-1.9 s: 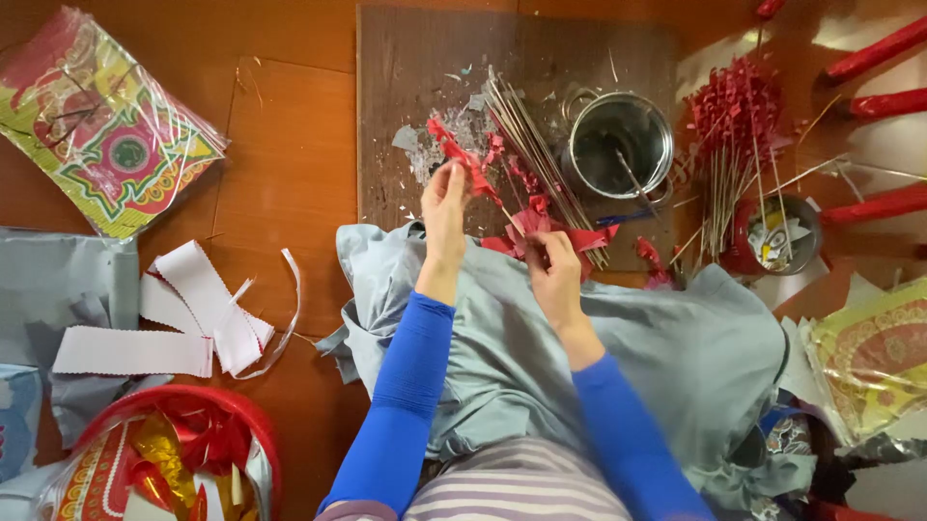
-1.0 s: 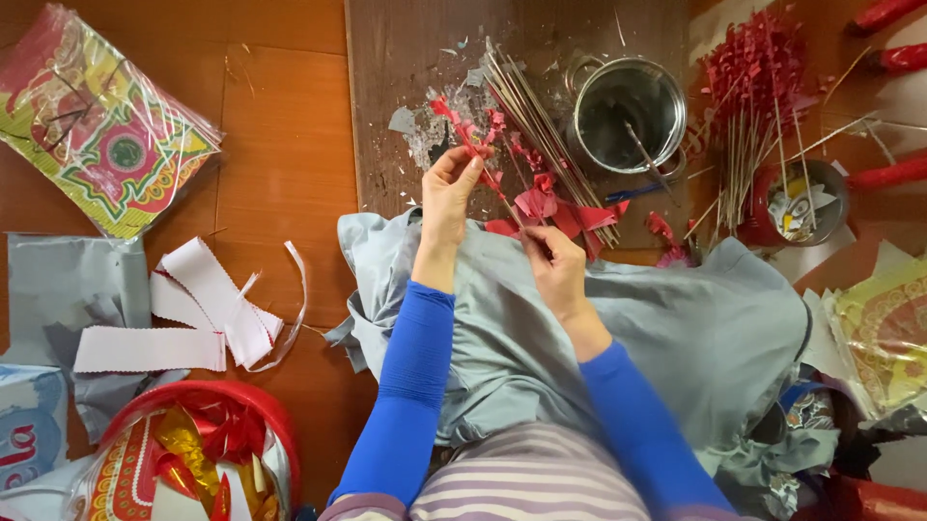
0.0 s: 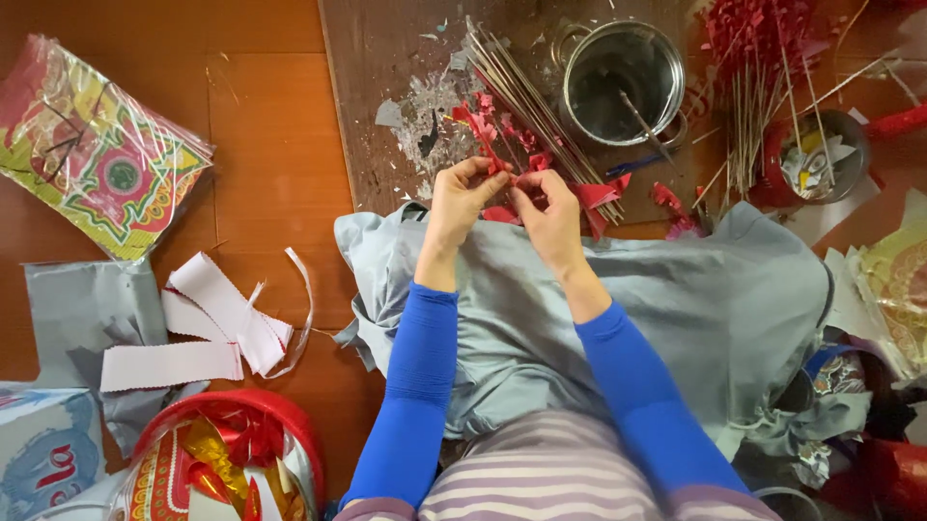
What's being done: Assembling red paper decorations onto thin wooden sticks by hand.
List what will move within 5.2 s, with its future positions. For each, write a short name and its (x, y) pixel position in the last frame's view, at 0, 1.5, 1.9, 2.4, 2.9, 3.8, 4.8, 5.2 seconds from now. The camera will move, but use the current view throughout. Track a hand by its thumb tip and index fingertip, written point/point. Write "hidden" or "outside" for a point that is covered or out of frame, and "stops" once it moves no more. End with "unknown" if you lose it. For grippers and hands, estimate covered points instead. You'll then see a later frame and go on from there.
wooden stick with red paper frills: (500, 165) (486, 158) (488, 162) (486, 165) (477, 165) stops
left hand: (503, 174)/(504, 167) (493, 163)/(486, 145) (465, 151)/(484, 148) (482, 164)/(484, 162) (472, 162)/(473, 161) (469, 162)/(468, 164) (477, 167)/(470, 155) (482, 167)/(471, 151)
right hand: (513, 190)/(519, 186) (519, 208)/(516, 206) (517, 207)/(519, 203) (520, 217)/(514, 201) (558, 125)/(569, 98) (482, 220)/(488, 173) (514, 214)/(507, 196) (508, 214)/(501, 210)

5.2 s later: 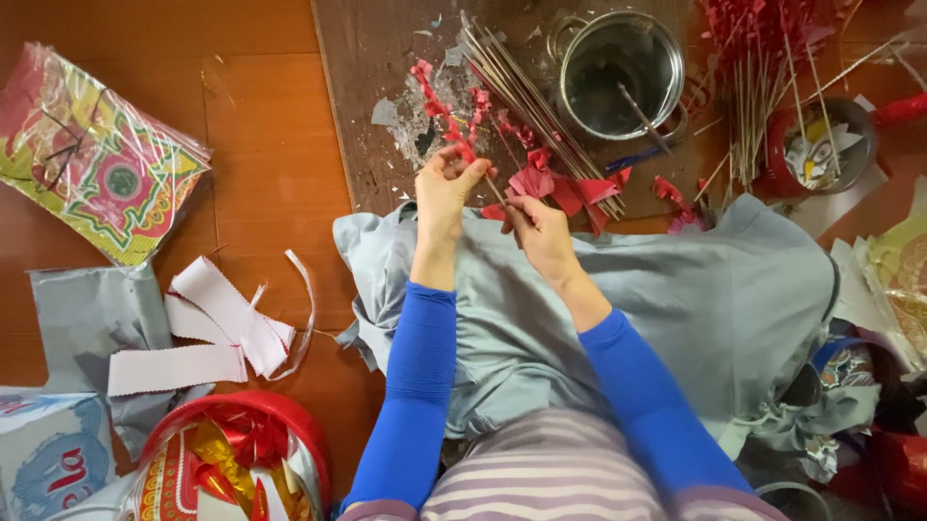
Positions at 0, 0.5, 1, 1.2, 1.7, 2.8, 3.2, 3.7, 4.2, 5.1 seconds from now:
wooden stick with red paper frills: (471, 158) (472, 154) (481, 153) (473, 156) (431, 140) hidden hidden hidden hidden hidden
wooden stick with red paper frills: (495, 129) (495, 129) (495, 129) (495, 129) (495, 129) (504, 128) (478, 144) (487, 161) (490, 170) (518, 167)
left hand: (482, 163)/(471, 146) (480, 160)/(461, 141) (478, 159)/(492, 151) (472, 153)/(483, 153) (432, 136)/(440, 138) (439, 146)/(439, 137) (425, 145)/(415, 124) (461, 148)/(463, 134) (471, 162)/(477, 150) (513, 186)/(512, 169)
right hand: (510, 210)/(502, 206) (503, 209)/(492, 211) (511, 205)/(498, 207) (505, 206)/(500, 197) (506, 215)/(502, 199) (542, 213)/(553, 199) (563, 211)/(562, 198) (530, 223)/(531, 206) (519, 215)/(517, 209) (558, 207)/(547, 203)

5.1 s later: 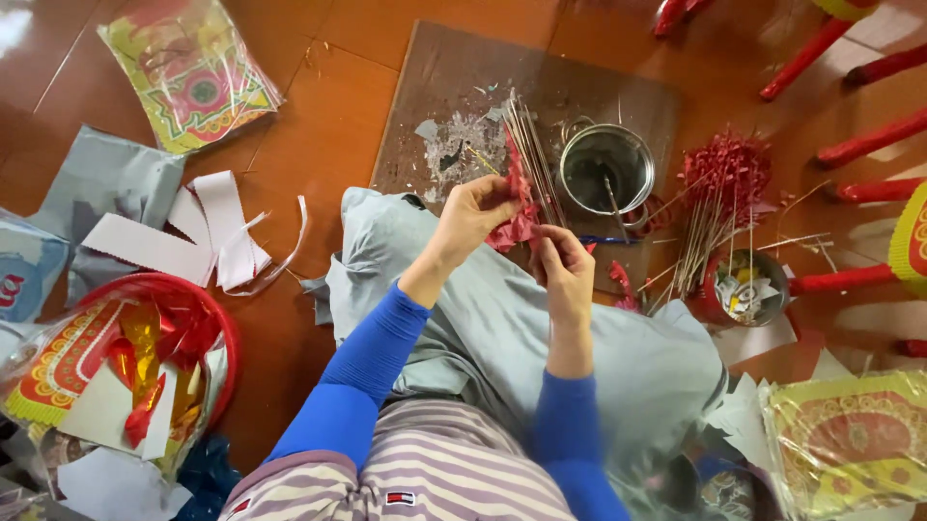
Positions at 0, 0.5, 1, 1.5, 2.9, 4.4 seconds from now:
wooden stick with red paper frills: (524, 203) (526, 204) (528, 204) (524, 207) (505, 208) (510, 210)
left hand: (518, 201)/(522, 190) (515, 204)/(512, 194) (521, 209)/(522, 198) (523, 201)/(519, 190) (507, 203)/(510, 196) (518, 219)/(516, 219)
right hand: (543, 238)/(536, 232) (530, 241)/(532, 236) (530, 239)/(535, 236) (532, 237)/(531, 231) (519, 243)/(522, 239) (528, 243)/(531, 237)

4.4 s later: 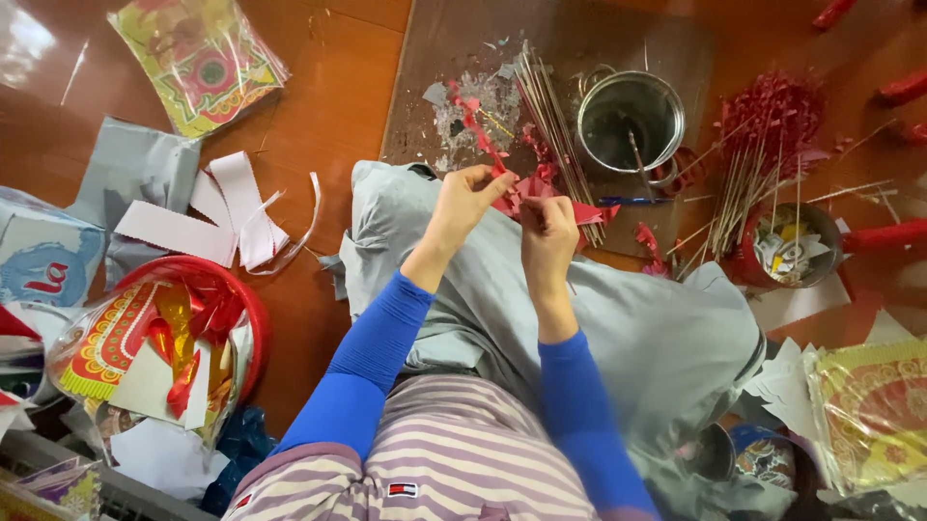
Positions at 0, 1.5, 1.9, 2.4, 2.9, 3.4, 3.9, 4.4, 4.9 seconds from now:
wooden stick with red paper frills: (505, 172) (438, 168) (458, 175) (456, 183) (458, 182) (460, 180) (463, 184) (461, 185) (468, 183)
left hand: (511, 181)/(511, 181) (433, 167)/(443, 162) (459, 180)/(468, 174) (463, 182)/(470, 180) (464, 180)/(471, 180) stops
right hand: (524, 206)/(526, 199) (565, 187)/(565, 167) (487, 217)/(465, 189) (484, 229)/(465, 201) (484, 227)/(462, 201) (488, 222)/(462, 196) (486, 224)/(465, 197) (481, 223)/(467, 198) (504, 217)/(503, 202)

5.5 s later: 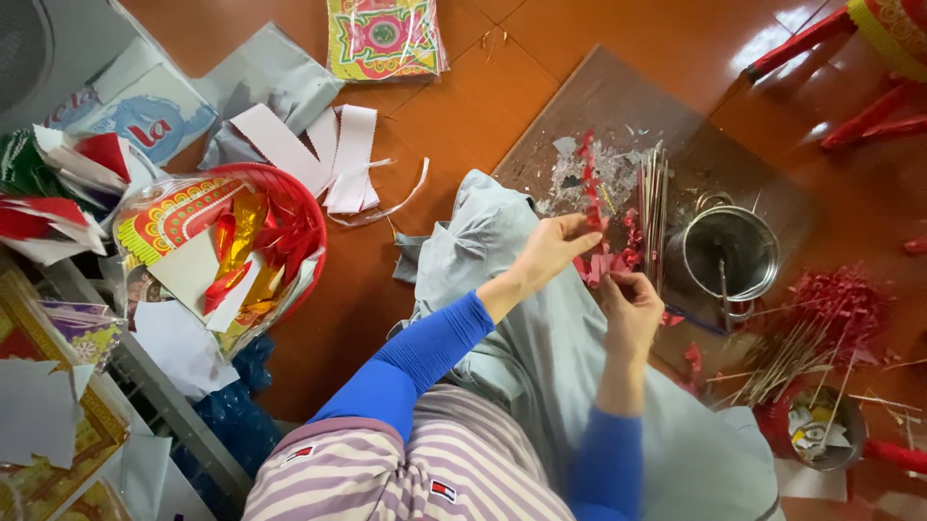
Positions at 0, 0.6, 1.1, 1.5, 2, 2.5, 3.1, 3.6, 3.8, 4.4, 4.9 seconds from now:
wooden stick with red paper frills: (597, 232) (597, 238) (596, 241) (596, 251) (601, 234) (612, 232) (598, 235) (598, 235) (606, 232) (586, 226) (593, 242)
left hand: (599, 237)/(605, 229) (597, 244)/(598, 214) (597, 248)/(596, 214) (595, 252)/(595, 218) (598, 236)/(600, 205) (605, 239)/(600, 207) (597, 236)/(595, 209) (595, 242)/(599, 214) (596, 235)/(598, 208) (585, 232)/(583, 203) (589, 242)/(592, 213)
right hand: (607, 276)/(610, 278) (601, 270)/(599, 268) (606, 267)/(597, 265) (595, 273)/(581, 269) (594, 276)/(574, 266) (593, 272)/(583, 268) (588, 272)/(585, 267) (588, 270)/(575, 269) (586, 267)/(578, 266) (580, 263)/(570, 263) (582, 273)/(570, 270)

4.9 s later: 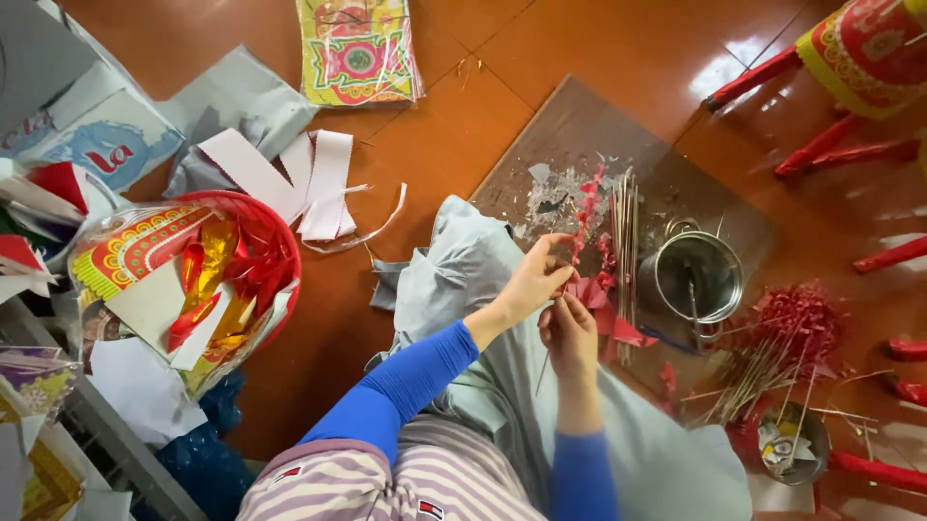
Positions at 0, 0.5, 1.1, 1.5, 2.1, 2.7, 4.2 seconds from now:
wooden stick with red paper frills: (572, 269) (584, 276) (583, 268) (584, 268) (567, 258) (568, 258) (606, 278)
left hand: (569, 269)/(571, 241) (578, 282)/(567, 231) (580, 270)/(589, 276) (583, 271)/(591, 282) (566, 255)/(572, 265) (565, 260)/(579, 263) (594, 296)/(597, 293)
right hand: (562, 299)/(550, 296) (571, 304)/(562, 296) (586, 303)/(555, 292) (570, 298)/(554, 295) (558, 303)/(541, 292) (563, 301)/(548, 295) (598, 298)/(583, 291)

